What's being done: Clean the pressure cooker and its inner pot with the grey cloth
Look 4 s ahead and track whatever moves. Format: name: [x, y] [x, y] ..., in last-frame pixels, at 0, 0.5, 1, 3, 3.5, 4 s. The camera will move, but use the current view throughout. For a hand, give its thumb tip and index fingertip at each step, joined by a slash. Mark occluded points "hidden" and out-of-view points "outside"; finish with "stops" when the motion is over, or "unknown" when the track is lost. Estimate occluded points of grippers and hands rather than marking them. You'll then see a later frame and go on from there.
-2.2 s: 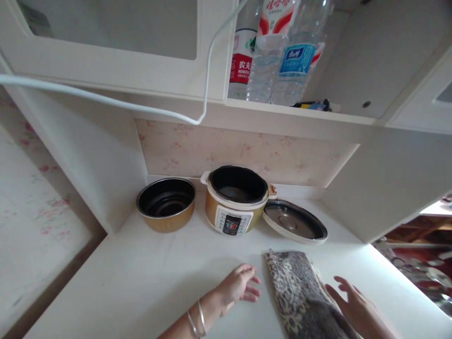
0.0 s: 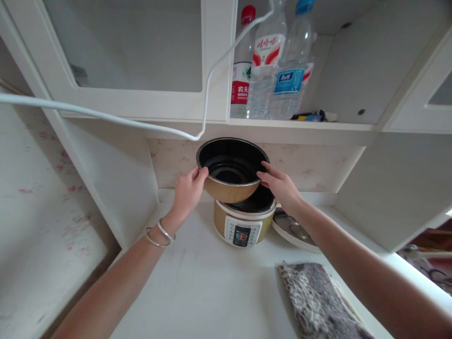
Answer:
gold inner pot with black interior: [232, 170] [249, 184] [246, 193] stops
white and brown pressure cooker lid: [297, 231] [297, 231] [297, 231] [310, 227] [313, 220] [316, 214]
left hand: [206, 169]/[207, 177] [227, 178]/[227, 186] [226, 192]/[226, 197] [210, 202]/[211, 196] stops
right hand: [258, 172]/[260, 161] [271, 182]/[272, 175] [267, 199]/[269, 188] [308, 239]/[311, 229] unknown

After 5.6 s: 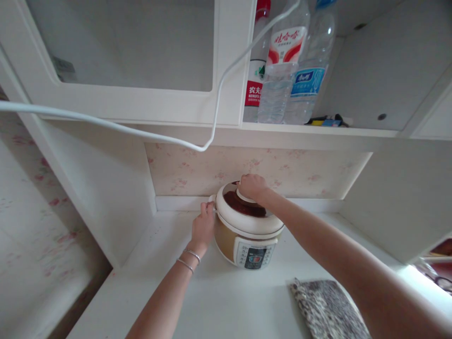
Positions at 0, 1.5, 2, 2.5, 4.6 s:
gold and white pressure cooker body: [246, 241] [254, 242] stops
white and brown pressure cooker lid: [249, 207] [261, 205] stops
grey patterned cloth: [327, 310] [327, 310] [319, 234] [313, 183] [238, 192]
left hand: [210, 216]/[213, 205] [214, 218]/[215, 205] [211, 219]/[214, 204] [212, 218]/[214, 205] [196, 211]/[203, 208]

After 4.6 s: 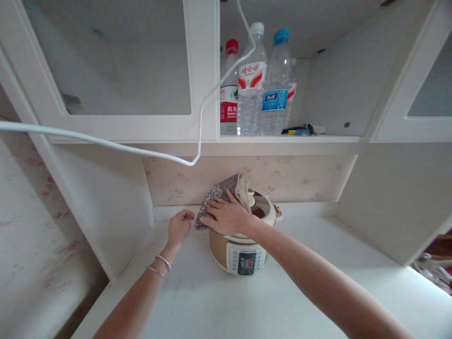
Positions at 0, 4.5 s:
grey patterned cloth: [225, 199] [225, 226]
left hand: [188, 219]/[195, 216] [238, 204]/[229, 194]

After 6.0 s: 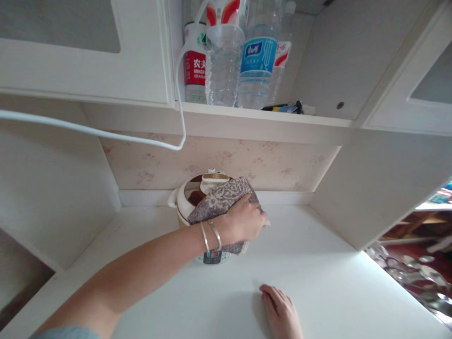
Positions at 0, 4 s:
grey patterned cloth: [227, 209] [322, 322]
left hand: [265, 225]/[262, 222] [184, 300]/[174, 315]
right hand: [265, 293]/[259, 291] outside/[310, 330]

